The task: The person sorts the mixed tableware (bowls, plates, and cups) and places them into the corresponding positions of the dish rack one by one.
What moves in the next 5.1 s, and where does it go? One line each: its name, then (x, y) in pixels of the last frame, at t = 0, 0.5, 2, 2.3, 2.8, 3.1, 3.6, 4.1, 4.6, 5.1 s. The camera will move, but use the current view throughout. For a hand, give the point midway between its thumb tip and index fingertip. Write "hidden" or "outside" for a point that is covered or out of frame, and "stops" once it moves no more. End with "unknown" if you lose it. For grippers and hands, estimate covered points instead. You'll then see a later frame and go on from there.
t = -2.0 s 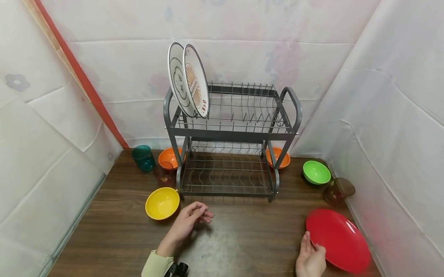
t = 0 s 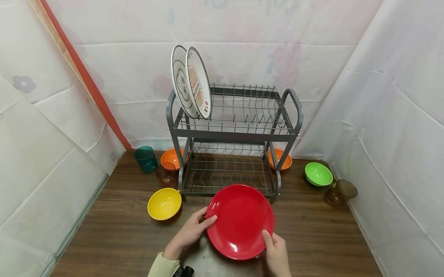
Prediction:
red plate: (240, 222) (226, 219) (214, 195) (212, 182) (211, 161) (209, 147) (203, 119) (203, 90) (202, 77) (213, 70)
left hand: (210, 213) (200, 205) (185, 187) (182, 176) (180, 158) (177, 146) (172, 121) (174, 90) (183, 74) (199, 74)
right hand: (255, 237) (239, 235) (236, 238) stops

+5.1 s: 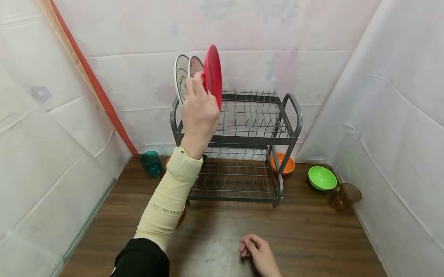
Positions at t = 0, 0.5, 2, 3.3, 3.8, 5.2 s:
red plate: (214, 77) (220, 80) (214, 86) (213, 91) stops
left hand: (200, 81) (209, 87) (207, 88) (205, 166) (201, 198) (192, 224)
right hand: (237, 242) (237, 242) (237, 243) (243, 240) (254, 230) (316, 195)

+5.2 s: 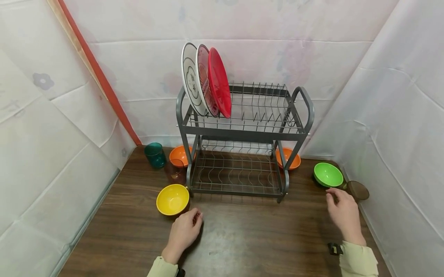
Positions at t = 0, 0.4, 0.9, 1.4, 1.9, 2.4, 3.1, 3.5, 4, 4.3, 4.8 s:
translucent brown cup: (354, 192) (354, 192) (354, 191) (353, 191) (353, 191) (348, 196) (328, 201) (316, 206) (297, 210) (285, 211) (261, 215)
left hand: (195, 218) (197, 219) (199, 219) (201, 222) (214, 226) (219, 227) (216, 224) (210, 220) (208, 215) (211, 214) (218, 214)
right hand: (324, 194) (338, 193) (341, 196) (342, 196) (341, 196) (342, 199) (331, 202) (321, 205) (301, 209) (289, 211) (267, 214)

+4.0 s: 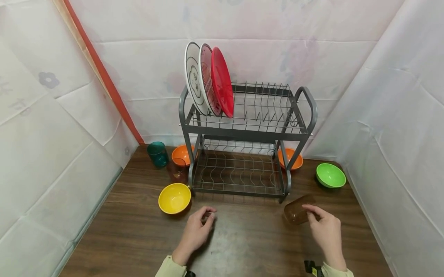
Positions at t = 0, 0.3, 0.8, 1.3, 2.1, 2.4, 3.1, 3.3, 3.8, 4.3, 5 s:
translucent brown cup: (299, 210) (287, 211) (263, 215) (249, 215) (239, 214) (237, 212) (233, 212) stops
left hand: (210, 214) (212, 213) (219, 214) (226, 214) (226, 214) (223, 211) (220, 208) (220, 208) (222, 209) (225, 210) (227, 210)
right hand: (302, 210) (291, 212) (269, 214) (258, 213) (249, 213) (248, 213) (242, 216) (241, 217) (239, 218) stops

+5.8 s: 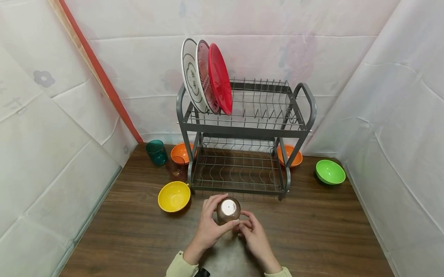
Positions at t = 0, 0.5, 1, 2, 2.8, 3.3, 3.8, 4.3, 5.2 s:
translucent brown cup: (228, 211) (228, 208) (224, 199) (216, 174) (214, 159) (215, 149) (217, 141) (217, 139) (217, 137)
left hand: (228, 208) (227, 205) (224, 196) (216, 171) (211, 154) (211, 143) (214, 137) (213, 133) (212, 129)
right hand: (234, 218) (235, 219) (236, 219) (237, 222) (238, 223) stops

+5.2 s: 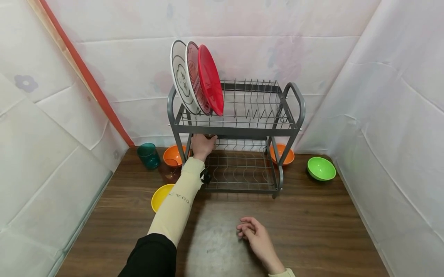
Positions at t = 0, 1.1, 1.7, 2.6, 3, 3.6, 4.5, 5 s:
translucent pinkish-red cup: (169, 169) (169, 169) (169, 169) (169, 169) (169, 168) (162, 174) (146, 193) (142, 218)
left hand: (204, 130) (203, 141) (192, 164) (167, 172) (165, 173) (158, 175) (137, 183) (132, 201)
right hand: (236, 225) (238, 222) (242, 221) (247, 221) (248, 222) (247, 221) (250, 221) (243, 225)

